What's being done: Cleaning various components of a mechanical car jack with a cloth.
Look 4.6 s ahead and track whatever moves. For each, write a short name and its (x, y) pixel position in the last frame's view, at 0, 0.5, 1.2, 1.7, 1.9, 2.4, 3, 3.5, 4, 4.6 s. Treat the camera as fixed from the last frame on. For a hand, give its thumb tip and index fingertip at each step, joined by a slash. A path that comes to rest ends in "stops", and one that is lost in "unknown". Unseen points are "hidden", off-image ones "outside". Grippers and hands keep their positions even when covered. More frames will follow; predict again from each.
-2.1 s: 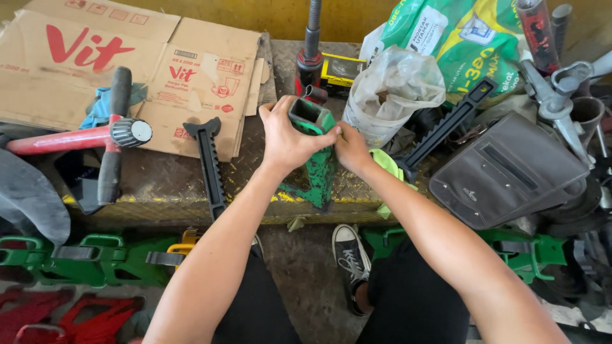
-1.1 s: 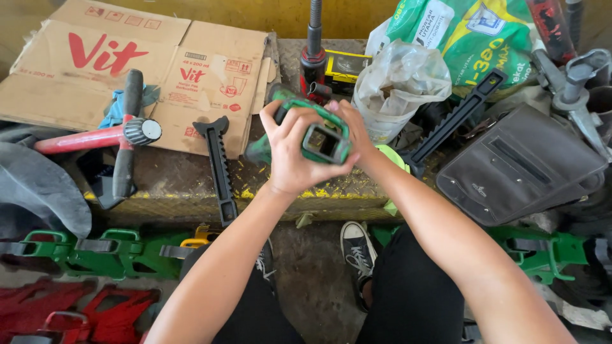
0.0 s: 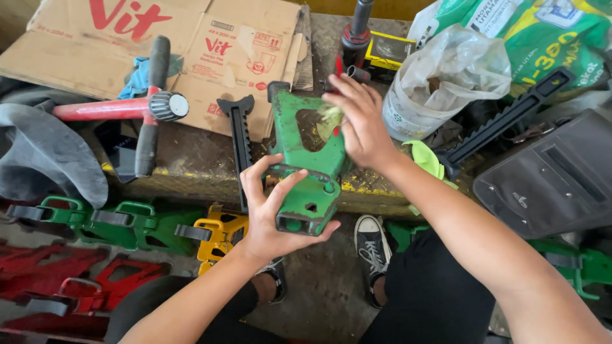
small crumpled yellow-green cloth: (330, 118) (358, 90) (341, 93) (327, 96) (317, 101) (276, 71) (277, 99) (310, 109) (344, 120) (288, 116)
left hand: (334, 221)/(304, 173) (336, 225)/(306, 177) (333, 232)/(305, 180) stops
right hand: (347, 119)/(327, 97) (366, 88)/(364, 88) (370, 77)/(376, 100) (331, 102)/(326, 88) (325, 104)/(317, 91) (292, 72)/(283, 57) (287, 96)/(278, 85) (327, 180)/(306, 177) (367, 119)/(353, 110) (303, 109)/(282, 94)

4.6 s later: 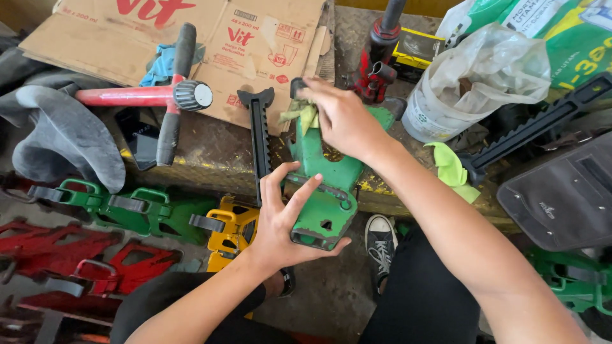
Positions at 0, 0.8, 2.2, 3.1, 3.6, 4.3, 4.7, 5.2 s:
small crumpled yellow-green cloth: (303, 115) (309, 131) (329, 108) (369, 100) (378, 99) (376, 95) (374, 92) (376, 104)
left hand: (343, 239)/(319, 176) (344, 240)/(314, 171) (344, 239)/(313, 167) (344, 241)/(317, 173) (341, 242)/(316, 174) (340, 242)/(315, 175) (340, 240)/(314, 167) (341, 237)/(315, 162)
right hand: (319, 107)/(298, 92) (320, 145)/(315, 132) (337, 125)/(338, 114) (373, 94)/(379, 104) (383, 83)/(395, 103) (358, 84)/(383, 111) (382, 76)/(388, 80) (402, 139)/(387, 115)

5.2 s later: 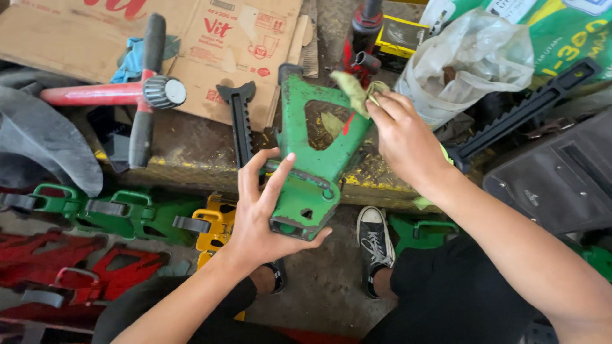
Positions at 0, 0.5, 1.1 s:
small crumpled yellow-green cloth: (357, 93) (347, 100) (331, 85)
left hand: (324, 231)/(293, 155) (323, 233)/(292, 158) (336, 237)/(297, 162)
right hand: (385, 129)/(369, 104) (355, 119)/(353, 109) (335, 82)/(329, 73)

